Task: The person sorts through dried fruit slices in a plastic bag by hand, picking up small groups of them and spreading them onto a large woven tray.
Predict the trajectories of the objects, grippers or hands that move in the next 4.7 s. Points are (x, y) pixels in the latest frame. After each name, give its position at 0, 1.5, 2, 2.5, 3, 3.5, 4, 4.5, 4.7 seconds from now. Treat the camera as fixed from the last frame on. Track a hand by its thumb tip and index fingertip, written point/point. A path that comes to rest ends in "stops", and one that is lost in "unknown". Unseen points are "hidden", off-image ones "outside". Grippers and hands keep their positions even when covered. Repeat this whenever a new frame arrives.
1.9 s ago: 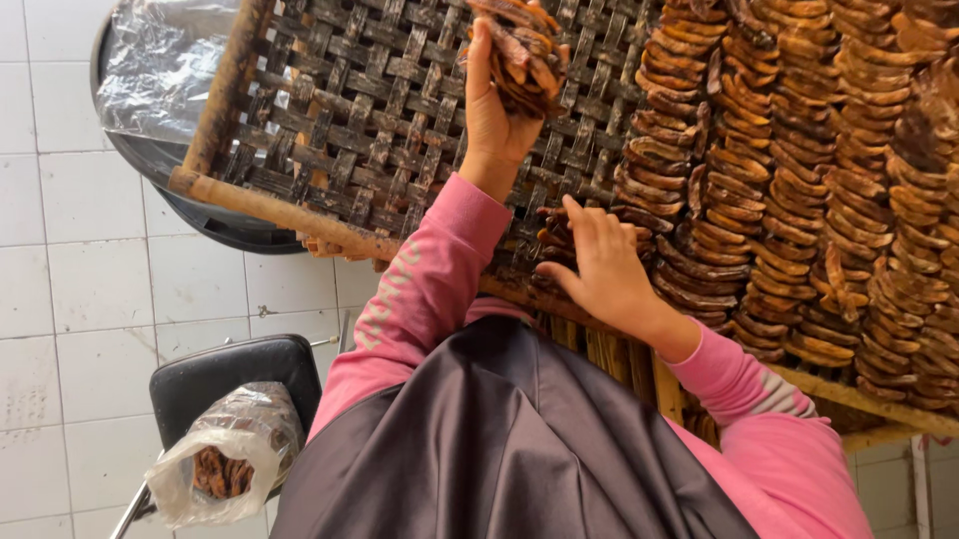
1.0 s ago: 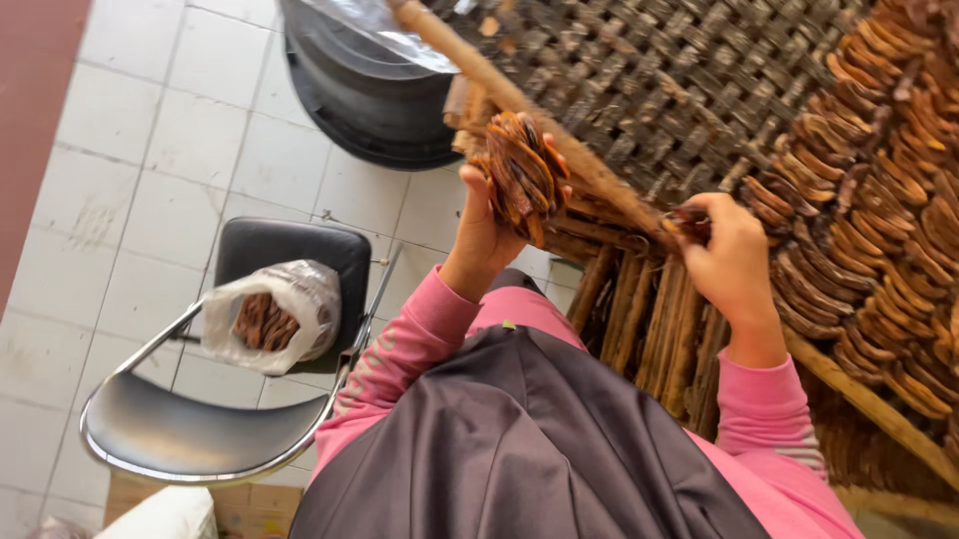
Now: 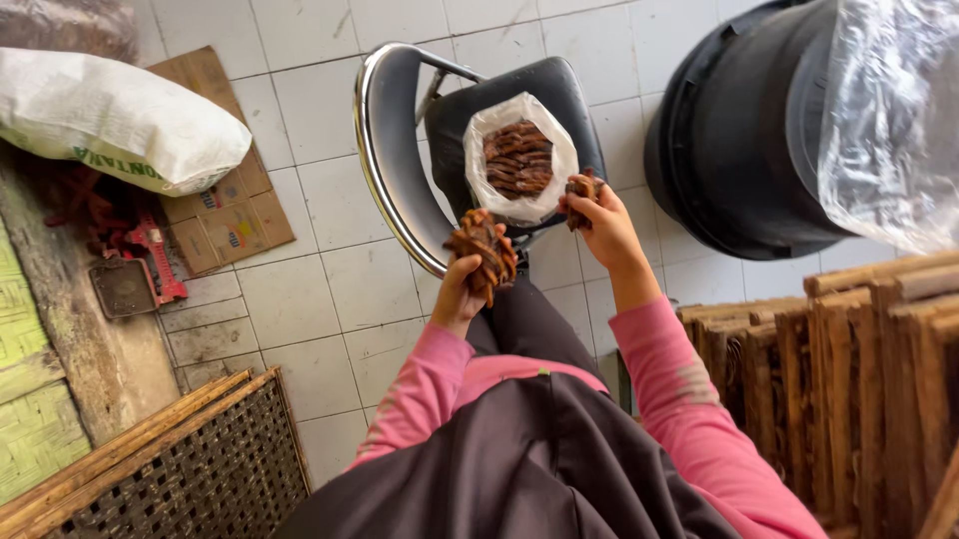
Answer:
large bunch of dried fruit slices: (482, 252) (455, 226) (453, 224) (453, 226) (452, 222) (458, 224) (466, 218) (461, 209) (457, 212)
small bunch of dried fruit slices: (581, 199) (511, 210) (505, 222) hidden hidden hidden hidden hidden hidden
left hand: (478, 257)/(484, 214) (449, 229)/(441, 200) (446, 227)/(439, 201) (446, 229)/(441, 201) (444, 226)/(439, 199) (455, 223)/(456, 200) (468, 221)/(468, 202) (463, 221)/(457, 193) (482, 224)/(464, 194)
right hand: (575, 197)/(572, 182) (518, 218)/(508, 204) (504, 231)/(503, 219) (505, 219)/(503, 214) (510, 218)/(496, 208) (487, 197)/(488, 192) (484, 220)/(475, 195) (486, 212)/(478, 192) (491, 210)/(483, 190)

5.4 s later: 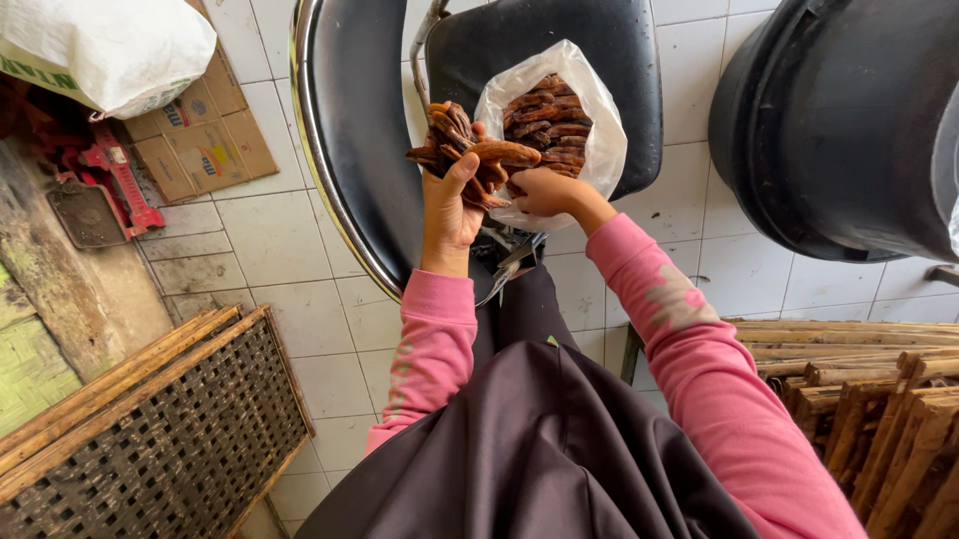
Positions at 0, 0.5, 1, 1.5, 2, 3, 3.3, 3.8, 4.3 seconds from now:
large bunch of dried fruit slices: (465, 151) (474, 150) (482, 148) (510, 153) (475, 132) (481, 134) (485, 140) (482, 145) (480, 148)
left hand: (474, 157)/(452, 114) (487, 154)/(469, 112) (496, 154)/(474, 113) (528, 168)/(508, 121) (493, 118)/(477, 99) (498, 126)/(494, 110) (505, 133)/(493, 111) (499, 134)/(487, 117) (496, 137)/(482, 121)
right hand: (520, 206)/(519, 196) (522, 192)/(521, 174) (610, 132)/(633, 77) (557, 199)/(562, 138) (567, 119)/(560, 109) (538, 123)/(534, 109) (568, 110)/(553, 96) (554, 129)/(545, 117) (523, 142)/(510, 133)

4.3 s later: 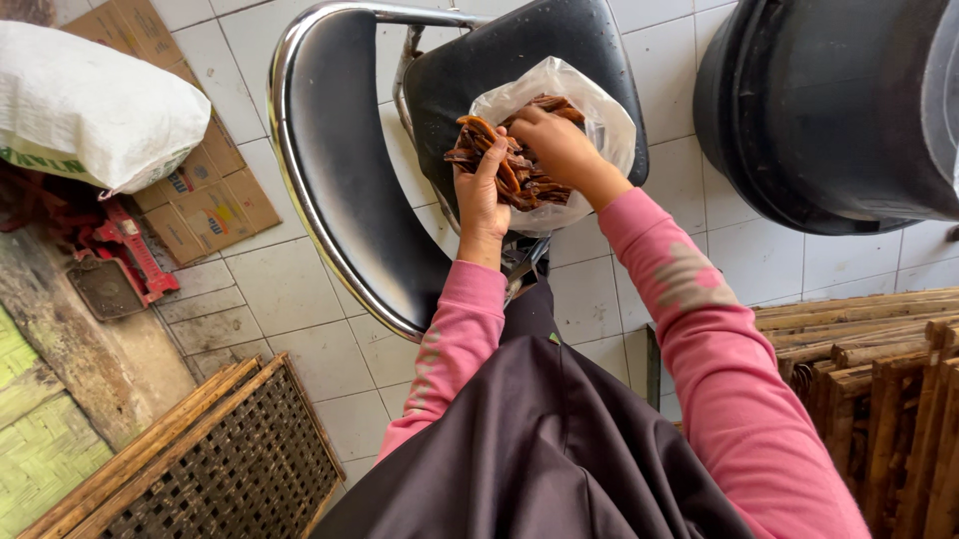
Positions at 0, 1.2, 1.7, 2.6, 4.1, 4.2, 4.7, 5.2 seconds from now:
large bunch of dried fruit slices: (485, 154) (499, 146) (496, 160) (513, 159) (491, 170) (484, 168) (484, 168) (488, 176)
left hand: (501, 142)/(486, 126) (522, 152)/(510, 130) (512, 149)/(513, 143) (520, 139)/(529, 146) (516, 172)/(500, 157) (505, 162)/(491, 153) (491, 149)/(493, 149) (504, 185)/(496, 154)
right hand: (531, 142)/(517, 134) (530, 154)/(524, 128) (560, 187)/(565, 183) (543, 185)/(545, 156) (525, 175)/(527, 161) (543, 170)/(547, 155) (532, 194)/(530, 185) (518, 177)/(520, 157)

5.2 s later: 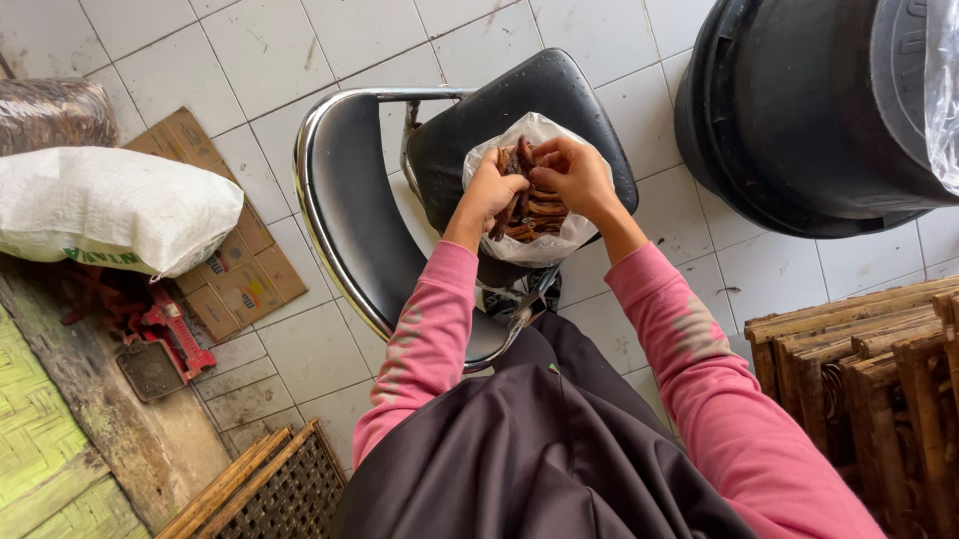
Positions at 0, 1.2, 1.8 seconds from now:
large bunch of dried fruit slices: (509, 172) (476, 160) (477, 155)
left hand: (525, 180)/(516, 150) (475, 135)/(469, 134) (484, 142)/(476, 133)
right hand: (539, 171)/(540, 152) (538, 194)/(537, 179) (550, 226)/(546, 220)

